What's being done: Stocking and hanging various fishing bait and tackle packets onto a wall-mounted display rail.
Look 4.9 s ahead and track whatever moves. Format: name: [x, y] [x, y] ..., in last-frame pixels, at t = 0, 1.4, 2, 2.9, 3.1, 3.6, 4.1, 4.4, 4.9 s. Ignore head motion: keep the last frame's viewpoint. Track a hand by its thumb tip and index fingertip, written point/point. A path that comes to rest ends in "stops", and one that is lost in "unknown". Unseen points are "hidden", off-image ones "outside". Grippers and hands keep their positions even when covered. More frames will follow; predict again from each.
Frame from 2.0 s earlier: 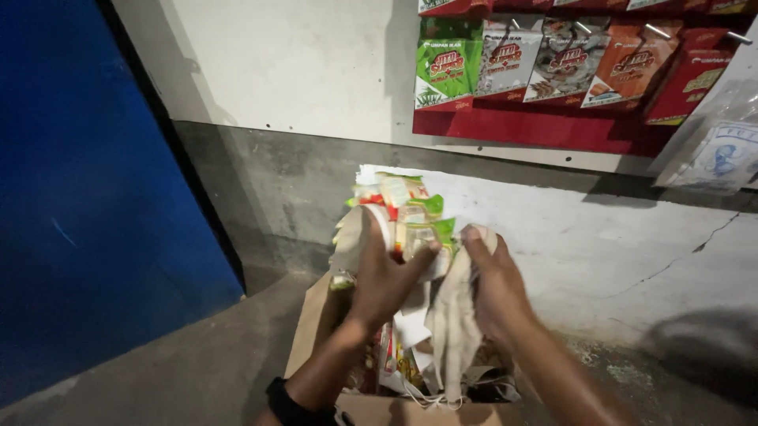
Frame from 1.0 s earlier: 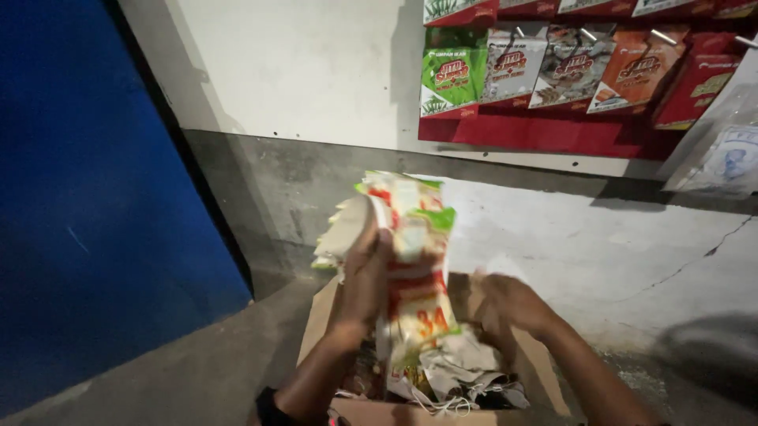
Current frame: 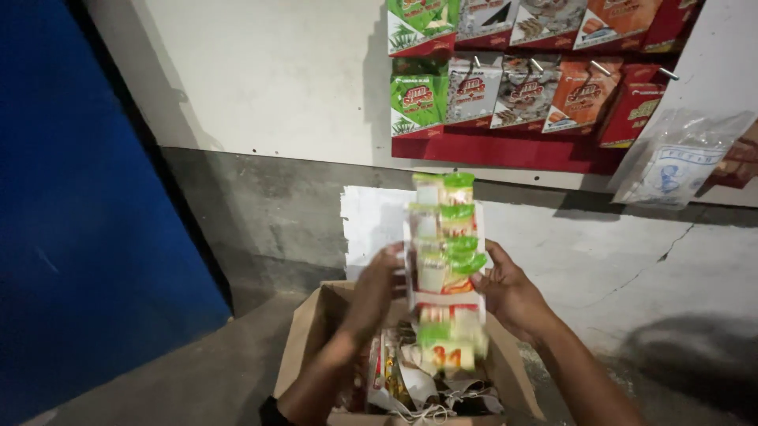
strip of red, yellow and green '34' packets: [447, 266] [650, 264] hidden hidden hidden hidden hidden hidden hidden
left hand: [395, 250]/[414, 247] [630, 163]/[624, 150] unknown
right hand: [472, 278]/[470, 242] [647, 137]/[626, 145] unknown

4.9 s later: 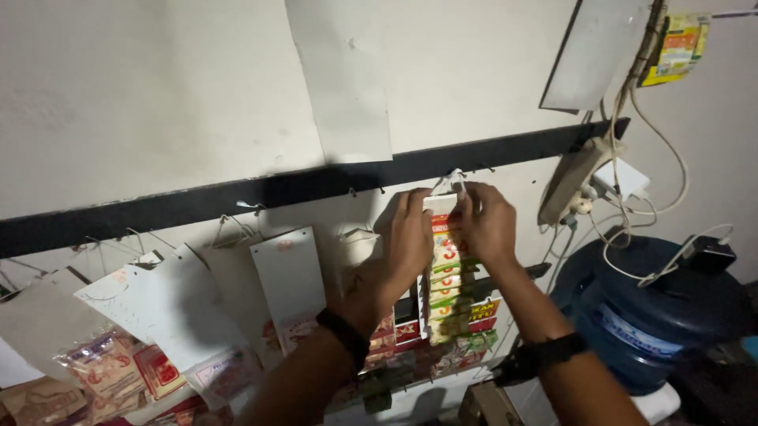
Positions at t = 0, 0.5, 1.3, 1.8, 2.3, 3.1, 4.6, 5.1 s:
strip of red, yellow and green '34' packets: [445, 278] [445, 250] [438, 258] [417, 248] hidden hidden hidden hidden
left hand: [430, 211]/[430, 194] [422, 239]/[422, 239] [411, 259]/[412, 255] [360, 344]/[352, 347] outside outside outside outside
right hand: [464, 194]/[468, 187] [459, 198]/[471, 169] [448, 211]/[460, 178] [402, 242]/[412, 245] outside outside outside outside

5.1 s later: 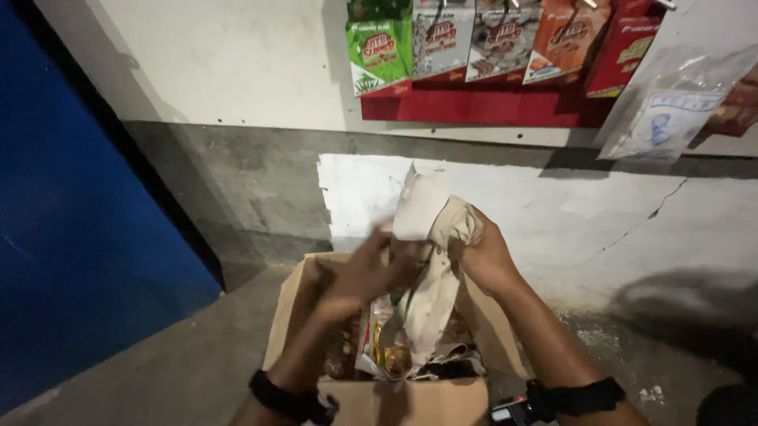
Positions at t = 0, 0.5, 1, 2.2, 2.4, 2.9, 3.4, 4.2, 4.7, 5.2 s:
beige cleaning cloth: [441, 266] [459, 261] [404, 249] [445, 257] [396, 262] [415, 266] [429, 273] [387, 303] [404, 268] [438, 261]
strip of brown and green Djempol packets on white card: [411, 243] [406, 240] [401, 229] [386, 232] [386, 219] [376, 215] [370, 221] [361, 217] [369, 213] [362, 210]
left hand: [415, 249]/[380, 208] [397, 229]/[393, 245] [396, 241]/[398, 239] [375, 226]/[382, 235] [376, 222]/[382, 236] [369, 219]/[368, 239] [355, 216]/[366, 222] [339, 211]/[351, 214] [361, 215]/[367, 217] [338, 212]/[348, 207]
right hand: [447, 245]/[441, 211] [475, 217]/[490, 196] [431, 258]/[425, 221] [459, 248]/[445, 212] [423, 280]/[401, 235] [440, 275]/[413, 230] [445, 269]/[434, 233] [407, 309]/[393, 277] [395, 289]/[409, 239] [435, 257]/[437, 241]

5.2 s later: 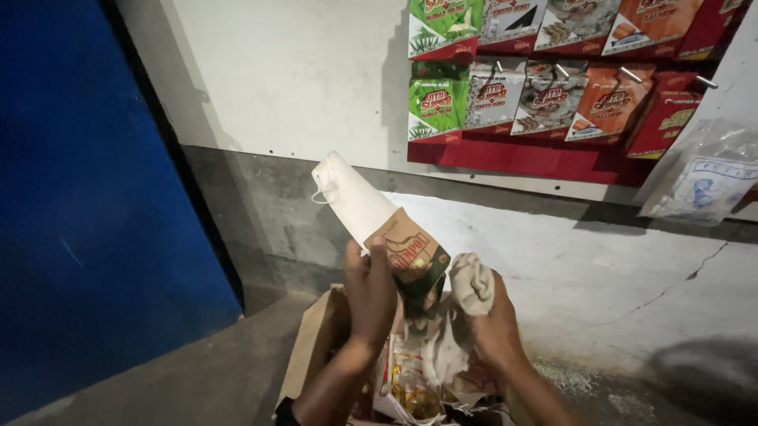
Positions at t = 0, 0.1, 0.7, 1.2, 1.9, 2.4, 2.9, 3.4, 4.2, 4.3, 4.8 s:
beige cleaning cloth: [465, 298] [456, 313] [434, 327] [495, 285] [488, 326] [477, 310] [467, 298] [439, 315] [437, 327] stops
strip of brown and green Djempol packets on white card: [399, 243] [405, 244] [400, 244] [404, 250] [452, 243] [455, 227] [441, 232] [435, 241] [387, 247] [386, 248] [372, 246]
left hand: [378, 242]/[386, 238] [381, 241]/[390, 236] [370, 232]/[388, 229] [378, 228]/[391, 226] [426, 263]/[434, 253] [441, 274]/[436, 265] [431, 277]/[425, 269] [424, 278]/[420, 273] [412, 271]/[408, 262] [413, 271]/[409, 262] [398, 264]/[392, 254]
right hand: [461, 295]/[464, 280] [452, 307]/[457, 275] [443, 332]/[453, 286] [497, 282]/[497, 263] [472, 293]/[465, 281] [473, 286]/[466, 274] [457, 299]/[461, 281] [426, 339]/[449, 291] [449, 339]/[436, 300] [446, 342]/[429, 296] [452, 334]/[444, 295]

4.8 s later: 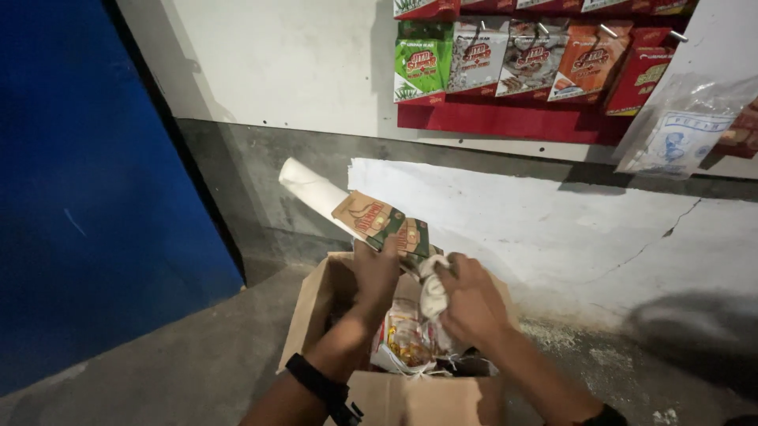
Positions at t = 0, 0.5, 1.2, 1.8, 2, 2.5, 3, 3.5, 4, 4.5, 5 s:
beige cleaning cloth: [434, 293] [462, 264] [484, 272] [473, 275] [462, 269] [426, 300] [452, 296] [413, 271] [469, 275] [443, 261] [440, 283]
strip of brown and green Djempol packets on white card: [367, 218] [401, 221] [431, 218] [430, 242] [422, 242] [416, 227] [416, 231] [396, 222] [406, 218] [403, 210] [407, 206]
left hand: [394, 236]/[388, 226] [412, 249]/[388, 214] [449, 300]/[450, 247] [429, 252]/[422, 228] [418, 244]/[408, 225] [431, 252]/[418, 227] [423, 249]/[411, 227] [406, 252]/[395, 226] [409, 249]/[405, 221] [412, 251]/[404, 226] [405, 246]/[404, 223]
right hand: [447, 304]/[440, 266] [446, 267]/[455, 239] [485, 241]/[472, 234] [478, 250]/[459, 251] [456, 267]/[462, 242] [424, 308]/[434, 251] [470, 268]/[471, 252] [429, 297]/[422, 258] [482, 275]/[472, 248] [452, 273]/[454, 221] [449, 293]/[446, 261]

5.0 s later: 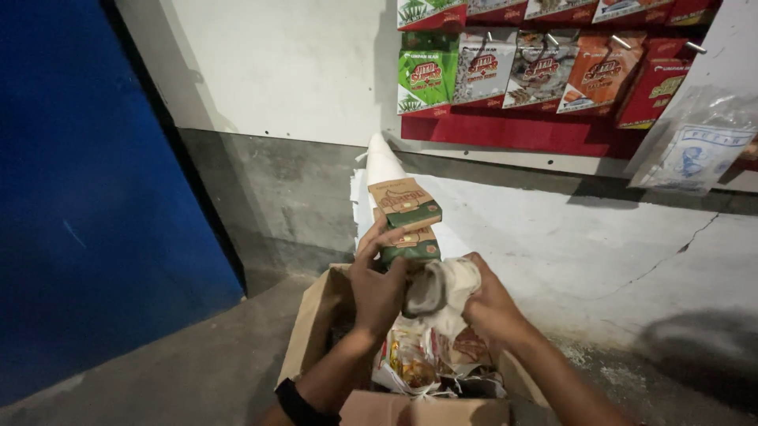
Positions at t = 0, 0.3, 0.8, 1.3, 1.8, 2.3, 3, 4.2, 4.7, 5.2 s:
beige cleaning cloth: [441, 292] [476, 250] [413, 303] [480, 253] [520, 236] [490, 254] [454, 281] [624, 291] hidden hidden
strip of brown and green Djempol packets on white card: [405, 215] [392, 215] [356, 206] [394, 215] [468, 262] [451, 288] [415, 293] [521, 266] hidden hidden
left hand: [404, 256]/[402, 232] [387, 246]/[388, 228] [371, 247]/[367, 217] [397, 273]/[398, 247] [442, 325]/[438, 297] [422, 248]/[423, 232] [394, 200]/[401, 202] [570, 130]/[569, 127] unknown
right hand: [450, 303]/[446, 270] [486, 263]/[491, 238] [412, 307]/[427, 287] [482, 242]/[479, 239] [487, 250]/[488, 239] [463, 276]/[465, 251] [433, 300]/[449, 265] [579, 207]/[562, 183] unknown

